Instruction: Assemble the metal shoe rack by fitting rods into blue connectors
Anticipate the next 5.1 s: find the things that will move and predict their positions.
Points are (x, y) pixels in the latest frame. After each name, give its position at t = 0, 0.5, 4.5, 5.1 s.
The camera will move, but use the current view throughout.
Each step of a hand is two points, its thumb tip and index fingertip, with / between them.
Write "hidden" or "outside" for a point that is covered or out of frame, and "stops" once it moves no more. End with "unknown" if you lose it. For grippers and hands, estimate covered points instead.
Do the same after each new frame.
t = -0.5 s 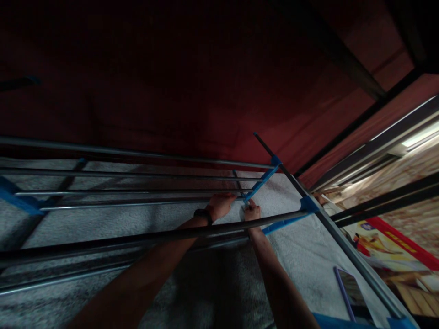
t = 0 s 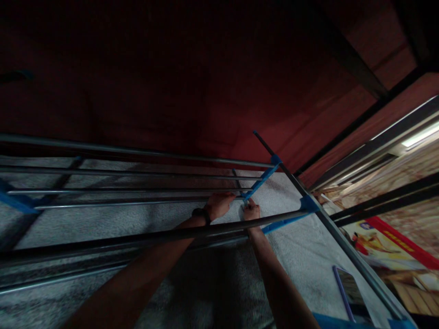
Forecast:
metal shoe rack with blue connectors: (151, 251) (151, 252) (176, 252) (183, 253)
right hand: (247, 207)/(246, 198) (247, 207)/(245, 200) (116, 216)/(103, 207) (91, 214)/(90, 211)

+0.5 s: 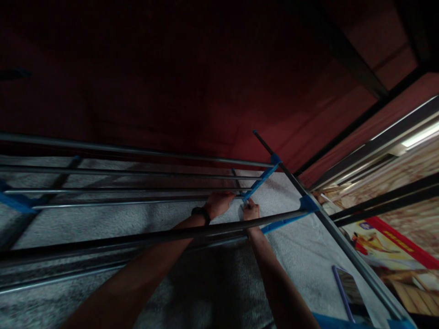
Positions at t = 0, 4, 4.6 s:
metal shoe rack with blue connectors: (151, 251) (176, 252) (183, 253)
right hand: (247, 207)/(245, 200) (115, 216)/(102, 206) (91, 213)/(89, 210)

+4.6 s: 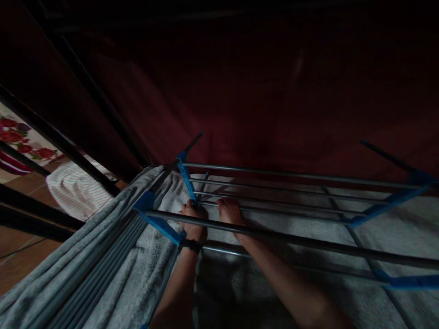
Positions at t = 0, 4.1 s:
metal shoe rack with blue connectors: (281, 260) (286, 305)
left hand: (194, 210)/(193, 204) outside/(259, 314)
right hand: (219, 208)/(217, 206) outside/(310, 291)

